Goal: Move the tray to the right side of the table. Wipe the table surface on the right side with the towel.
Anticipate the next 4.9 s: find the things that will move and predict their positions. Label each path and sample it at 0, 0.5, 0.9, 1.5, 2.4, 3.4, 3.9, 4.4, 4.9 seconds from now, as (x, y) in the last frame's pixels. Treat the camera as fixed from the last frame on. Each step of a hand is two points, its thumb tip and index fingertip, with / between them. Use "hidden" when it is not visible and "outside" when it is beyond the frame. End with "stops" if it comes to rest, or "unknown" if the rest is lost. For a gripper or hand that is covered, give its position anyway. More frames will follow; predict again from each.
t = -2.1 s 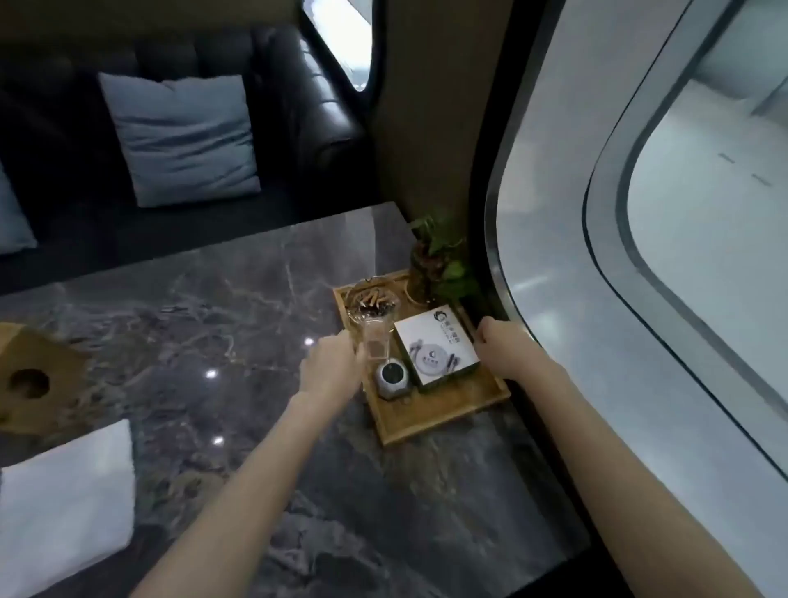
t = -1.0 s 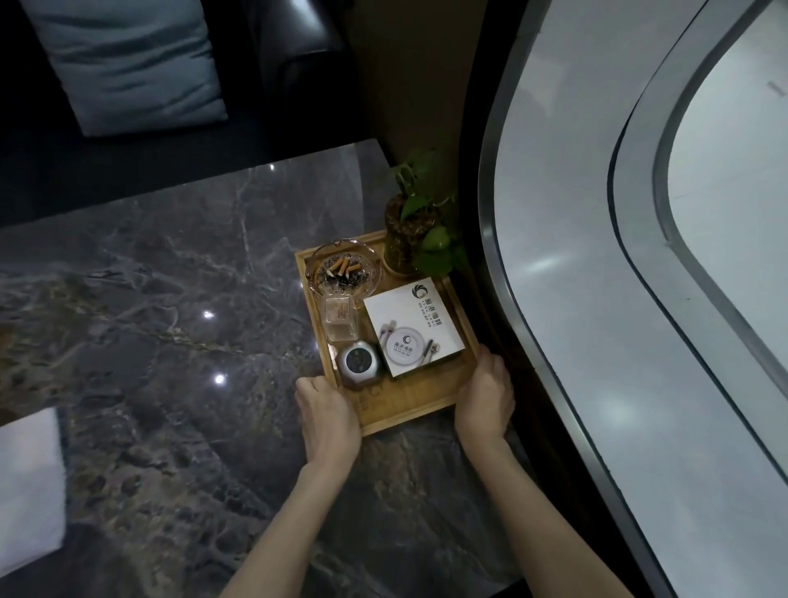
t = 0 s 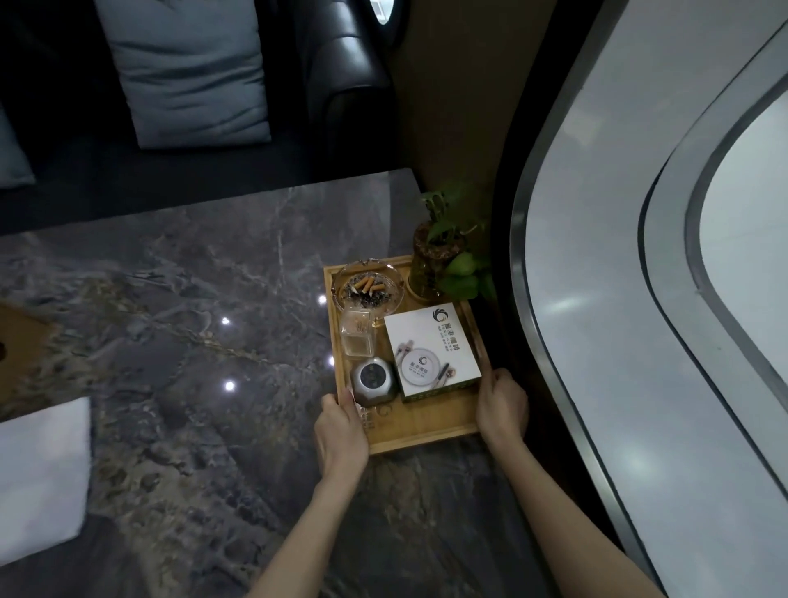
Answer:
bamboo tray with plant and table items: (406, 351) (355, 342) (271, 359) (197, 395) (195, 402) stops
white folded towel: (37, 480) (37, 480) (37, 480) (37, 480) (37, 480) (37, 480) (37, 480) (40, 484) (1, 473)
left hand: (342, 386)/(351, 403) (286, 388)/(302, 405) (182, 415)/(204, 426) (96, 455)/(119, 468) (103, 463)/(113, 476) (67, 459)/(83, 486) outside outside outside
right hand: (489, 356)/(482, 380) (443, 345)/(443, 365) (360, 359)/(361, 388) (285, 400)/(286, 429) (277, 415)/(287, 429) (211, 386)/(220, 408) (3, 436)/(18, 401) (36, 465)/(36, 428) (10, 445)/(1, 425)

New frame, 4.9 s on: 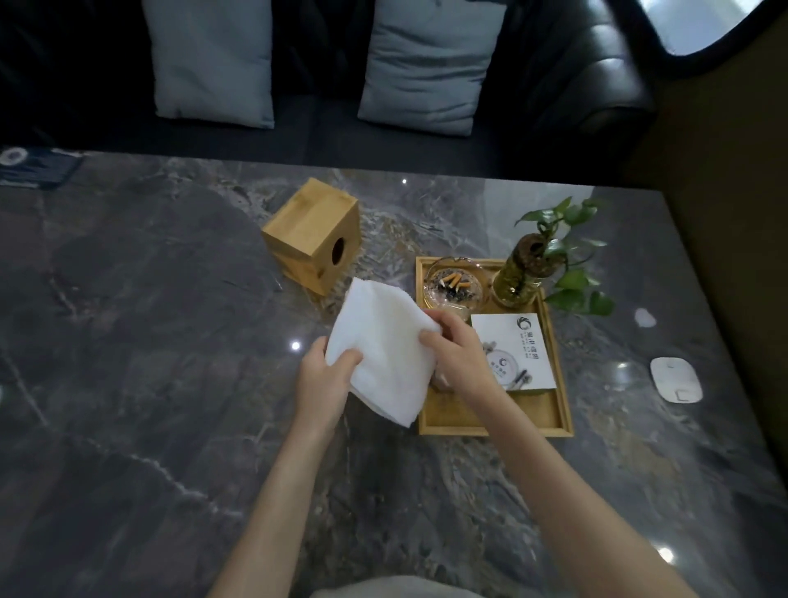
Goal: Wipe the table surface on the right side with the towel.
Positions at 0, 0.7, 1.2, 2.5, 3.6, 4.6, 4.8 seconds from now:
white folded towel: (383, 349) (660, 384) (785, 354) (665, 283) (663, 314) (657, 314) (661, 329)
left hand: (359, 345)/(354, 335) (659, 364)/(655, 347) (645, 343)/(626, 328) (606, 337)/(578, 310) (611, 335)/(570, 307) (637, 333)/(571, 308) (604, 324)/(568, 309)
right hand: (421, 329)/(411, 312) (736, 378)/(649, 362) outside/(777, 321) (616, 284)/(638, 253) (623, 327)/(628, 294) (634, 337)/(605, 306) (636, 347)/(616, 329)

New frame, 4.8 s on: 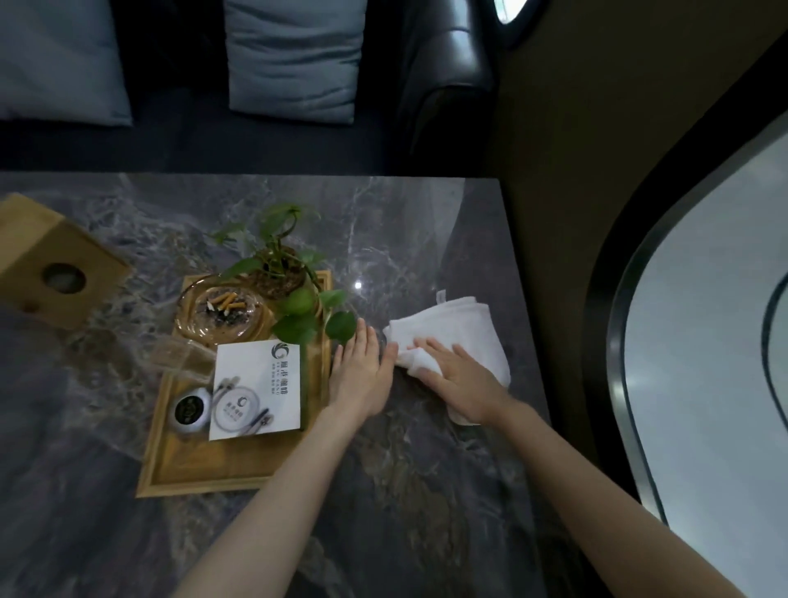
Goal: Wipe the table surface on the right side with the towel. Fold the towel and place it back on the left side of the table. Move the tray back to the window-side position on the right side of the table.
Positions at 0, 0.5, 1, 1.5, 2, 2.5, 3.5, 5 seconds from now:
white folded towel: (449, 343) (427, 404) (175, 468) (14, 414) (67, 419) (71, 427) stops
left hand: (387, 342)/(366, 323) (379, 374)/(382, 352) (70, 463)/(106, 429) outside outside outside (18, 440)/(35, 438) (149, 440)/(151, 442)
right hand: (417, 367)/(414, 343) (482, 361)/(427, 367) (203, 398)/(162, 401) (35, 439)/(61, 397) (68, 434)/(72, 396) (75, 460)/(109, 420) (38, 446)/(73, 449) (308, 455)/(323, 451)

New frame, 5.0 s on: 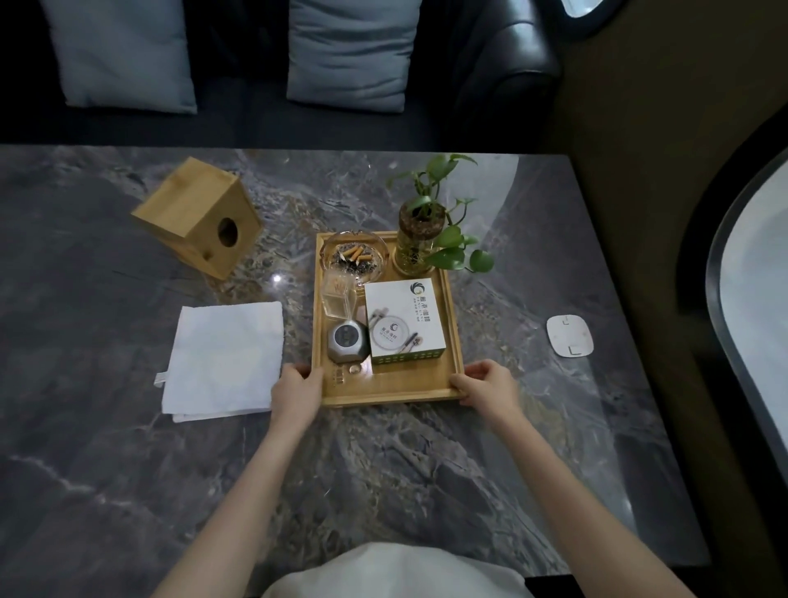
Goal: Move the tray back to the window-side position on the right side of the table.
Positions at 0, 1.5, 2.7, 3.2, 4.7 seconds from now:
bamboo tray with plant and table items: (384, 316) (461, 286) (550, 315) (550, 314) (571, 319)
left hand: (318, 363)/(309, 370) (398, 315)/(413, 351) (502, 332)/(502, 361) (506, 332)/(498, 364) (560, 396)/(500, 354)
right hand: (449, 375)/(457, 374) (546, 304)/(528, 337) (634, 328)/(607, 352) (630, 340)/(621, 352) (611, 408)/(633, 380)

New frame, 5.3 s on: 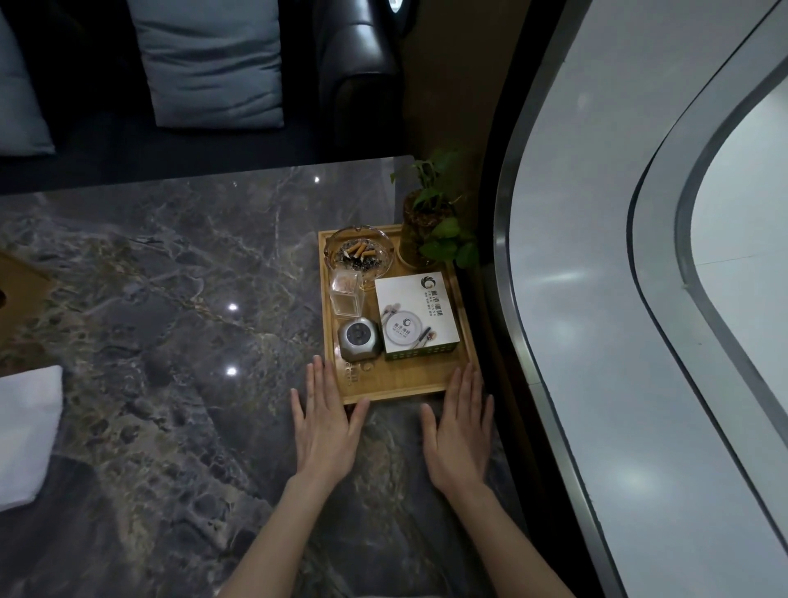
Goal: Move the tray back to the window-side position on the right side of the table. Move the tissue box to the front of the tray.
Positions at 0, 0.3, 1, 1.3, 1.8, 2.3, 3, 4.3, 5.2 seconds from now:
bamboo tissue box: (17, 298) (17, 298) (17, 298) (17, 298) (17, 298) (17, 298) (17, 298) (40, 261) (373, 374)
left hand: (365, 398)/(322, 359) (372, 385)/(327, 348) (377, 379)/(332, 346) (375, 382)/(332, 345) (363, 381)/(337, 347) (259, 355)/(263, 381) outside outside (336, 467)/(275, 361)
right hand: (429, 403)/(464, 367) (432, 390)/(467, 354) (435, 383)/(472, 346) (434, 384)/(472, 347) (431, 384)/(467, 348) (298, 346)/(313, 368) outside outside (378, 389)/(383, 367)

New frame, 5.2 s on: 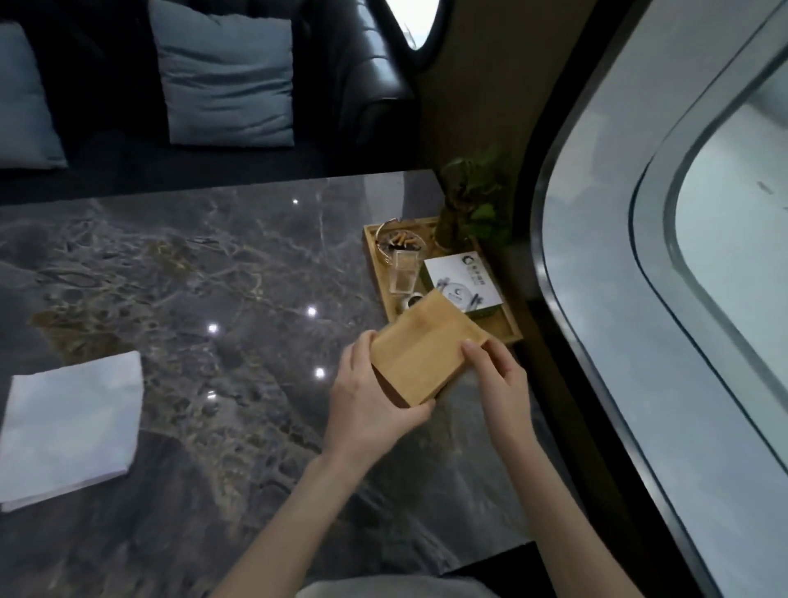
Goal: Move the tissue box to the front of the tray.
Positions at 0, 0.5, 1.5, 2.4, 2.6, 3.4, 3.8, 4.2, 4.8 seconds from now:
bamboo tissue box: (427, 349) (479, 398) (478, 401) (461, 412) (459, 412) (469, 409) (471, 401) (482, 386) (493, 376)
left hand: (438, 402)/(377, 322) (510, 457)/(456, 375) (511, 462)/(435, 382) (438, 396)/(448, 407) (436, 398)/(442, 408) (465, 452)/(432, 394) (464, 437)/(435, 384) (470, 408)/(450, 360) (484, 391)/(467, 342)
right hand: (464, 340)/(462, 326) (528, 396)/(524, 382) (563, 389)/(535, 378) (534, 361)/(500, 364) (529, 362)/(497, 372) (465, 472)/(486, 423) (469, 454)/(491, 413) (477, 432)/(499, 396) (488, 414)/(508, 386)

